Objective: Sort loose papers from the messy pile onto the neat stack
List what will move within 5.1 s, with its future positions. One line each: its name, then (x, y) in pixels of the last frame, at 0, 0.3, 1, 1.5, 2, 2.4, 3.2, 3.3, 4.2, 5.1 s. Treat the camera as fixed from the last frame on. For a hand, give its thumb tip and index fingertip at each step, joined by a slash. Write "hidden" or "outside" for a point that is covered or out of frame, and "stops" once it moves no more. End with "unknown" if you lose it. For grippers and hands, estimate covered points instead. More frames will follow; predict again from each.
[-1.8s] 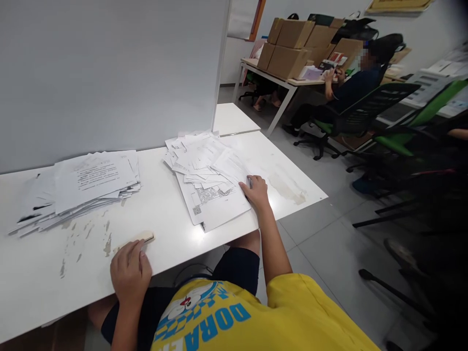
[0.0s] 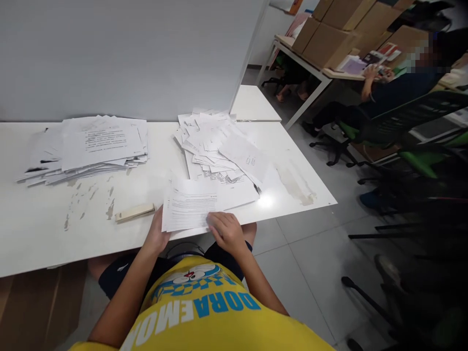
cream stapler: (135, 213) (135, 213) (135, 213) (135, 213) (135, 213) (140, 213) (146, 209) (146, 211) (134, 212) (134, 212)
papers printed with long text lines: (190, 205) (191, 208) (198, 208) (204, 206) (189, 211) (191, 217) (187, 216) (188, 218) (101, 138) (105, 134)
papers with handwritten 80: (245, 157) (245, 157) (245, 157) (245, 157) (245, 157) (245, 157) (245, 157) (245, 157) (245, 157) (255, 161)
left hand: (168, 201)/(178, 197) (164, 205)/(171, 203) (177, 212)/(180, 209) (177, 221)/(180, 210) (142, 222)/(141, 206) (143, 223)/(146, 207) (145, 227)/(151, 205) (147, 227)/(149, 205) (138, 223)/(140, 205) (135, 158)/(135, 147)
right hand: (211, 224)/(203, 216) (225, 205)/(227, 196) (227, 207)/(228, 200) (224, 203)/(224, 192) (218, 213)/(216, 207) (219, 218)/(217, 212) (216, 218)/(213, 211) (216, 219)/(214, 212) (124, 134)/(133, 139) (229, 156)/(240, 144)

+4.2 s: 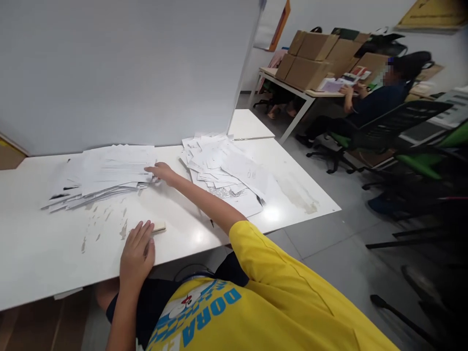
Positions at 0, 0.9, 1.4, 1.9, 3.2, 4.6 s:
papers printed with long text lines: (121, 164) (129, 159) (116, 167) (113, 179) stops
papers with handwritten 80: (247, 174) (256, 175) (245, 159) (196, 199) (198, 230) (193, 216)
left hand: (151, 241)/(153, 223) (148, 179)/(147, 170) (154, 169)/(140, 161) (182, 208)/(177, 203) (157, 242)/(159, 223) (169, 229)/(158, 212)
right hand: (139, 159)/(146, 163) (232, 172)/(240, 160) (240, 169)/(235, 167) (216, 209)/(218, 190) (225, 230)/(224, 224) (222, 218)/(219, 215)

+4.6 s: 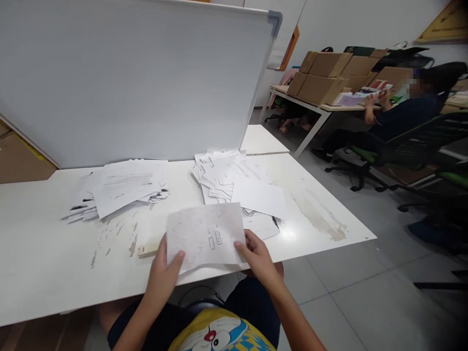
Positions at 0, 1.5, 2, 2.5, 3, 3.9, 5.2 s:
papers with handwritten 80: (205, 236) (138, 184) stops
blank white papers: (259, 197) (241, 181) (251, 212) (235, 210) (241, 222) (214, 241) (211, 257)
right hand: (236, 240)/(233, 236) (253, 199)/(248, 191) (281, 218)/(281, 223) (251, 225)/(254, 227) (264, 221)/(273, 204) (249, 233)/(246, 228) (239, 254)/(241, 226)

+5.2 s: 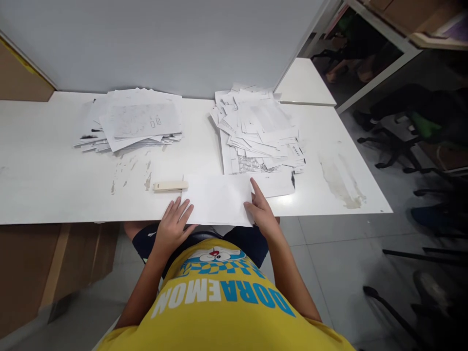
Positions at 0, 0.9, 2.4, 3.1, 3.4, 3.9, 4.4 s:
blank white papers: (218, 200) (214, 194) (147, 101) (150, 107) stops
papers printed with dense paragraphs: hidden hidden (275, 119) (256, 134) (254, 170) (237, 178) (220, 191)
single printed sheet: hidden hidden hidden hidden (258, 138) (292, 130) (293, 143)
left hand: (194, 222)/(195, 205) (178, 197)/(184, 185) (131, 78)/(121, 83) (227, 187)/(225, 173) (228, 169)/(222, 157) (218, 173)/(213, 167) unknown
right hand: (245, 201)/(252, 178) (241, 200)/(248, 174) (248, 127)/(260, 111) (252, 153)/(246, 159) (248, 193)/(241, 193) (272, 157)/(268, 154) (263, 177)/(263, 177)

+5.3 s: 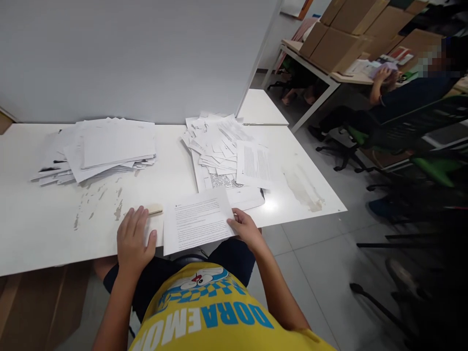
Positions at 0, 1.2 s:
left hand: (153, 233)/(148, 213) (156, 227)/(158, 205)
right hand: (227, 221)/(223, 215) (218, 217)/(214, 214)

